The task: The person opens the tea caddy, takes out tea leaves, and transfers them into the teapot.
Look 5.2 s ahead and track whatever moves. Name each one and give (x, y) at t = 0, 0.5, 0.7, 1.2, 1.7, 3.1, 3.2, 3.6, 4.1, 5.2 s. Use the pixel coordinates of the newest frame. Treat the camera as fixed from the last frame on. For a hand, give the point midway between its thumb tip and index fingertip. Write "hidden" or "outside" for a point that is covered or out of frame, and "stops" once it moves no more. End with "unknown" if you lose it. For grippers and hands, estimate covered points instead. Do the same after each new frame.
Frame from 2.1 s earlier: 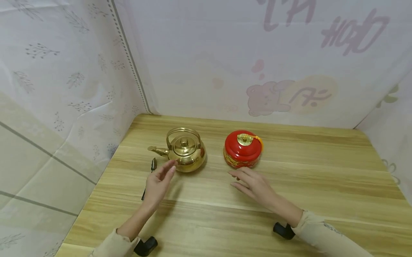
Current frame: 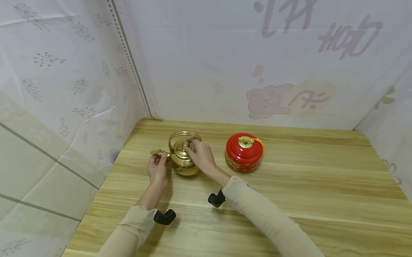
gold teapot lid: (184, 149) (183, 150) (184, 156) (203, 175) (208, 185) (212, 190) stops
left hand: (157, 152) (157, 153) (158, 153) (157, 153) (158, 152) (157, 153) (154, 155) (147, 159) (200, 162) (225, 151)
right hand: (178, 144) (177, 147) (180, 154) (197, 175) (203, 185) (210, 180) (214, 177) (235, 162) (250, 146) (243, 141)

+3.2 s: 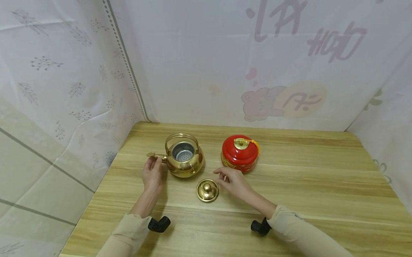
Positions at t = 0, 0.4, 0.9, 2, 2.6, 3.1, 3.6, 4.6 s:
red tea caddy lid with tassel: (241, 148) (241, 148) (241, 148) (240, 147) (240, 147) (240, 147) (240, 147) (257, 151)
left hand: (151, 157) (144, 161) (196, 163) (221, 153) stops
right hand: (210, 178) (231, 163) (245, 147) (239, 142) (238, 143) (237, 143) (238, 143) (256, 149)

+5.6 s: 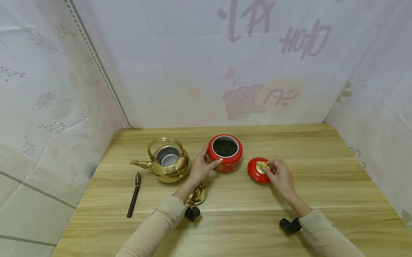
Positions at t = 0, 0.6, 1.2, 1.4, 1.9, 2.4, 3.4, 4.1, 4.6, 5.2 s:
dark long-handled tea scoop: (135, 194) (135, 194) (135, 194) (135, 194) (135, 194) (135, 194) (135, 193) (137, 193) (128, 196) (148, 179)
right hand: (261, 169) (260, 173) (261, 166) (260, 157) (241, 149) (230, 147) stops

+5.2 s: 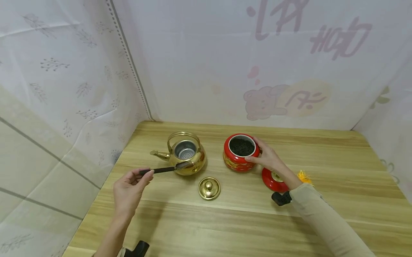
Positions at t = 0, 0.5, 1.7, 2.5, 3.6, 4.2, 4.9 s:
dark long-handled tea scoop: (165, 169) (212, 151) (231, 143) (233, 145) (234, 148) (231, 147) (219, 146)
left hand: (145, 172) (196, 149) (225, 142) (227, 144) (224, 146) (216, 146) (202, 146)

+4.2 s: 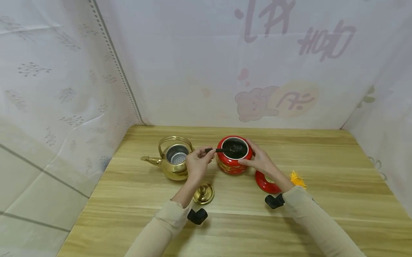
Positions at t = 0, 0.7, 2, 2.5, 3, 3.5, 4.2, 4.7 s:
dark long-handled tea scoop: (223, 150) (211, 149) (154, 160) (156, 160) stops
left hand: (208, 149) (194, 150) (135, 162) (137, 161) (139, 158) (142, 154) (141, 153) (139, 156)

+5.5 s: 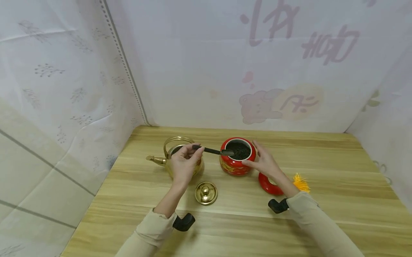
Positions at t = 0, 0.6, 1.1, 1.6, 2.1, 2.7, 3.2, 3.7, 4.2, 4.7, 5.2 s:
dark long-handled tea scoop: (214, 151) (228, 148) (230, 147) (232, 149) (231, 149) (230, 151) (227, 151) (217, 148) (201, 147) (169, 152) (158, 156)
left hand: (197, 147) (216, 143) (222, 146) (229, 148) (226, 148) (219, 148) (210, 149) (201, 147) (182, 148) (149, 155) (140, 157)
right hand: (243, 151) (242, 153) (242, 153) (242, 153) (242, 153) (242, 153) (242, 153) (243, 153) (239, 147) (210, 149) (193, 153)

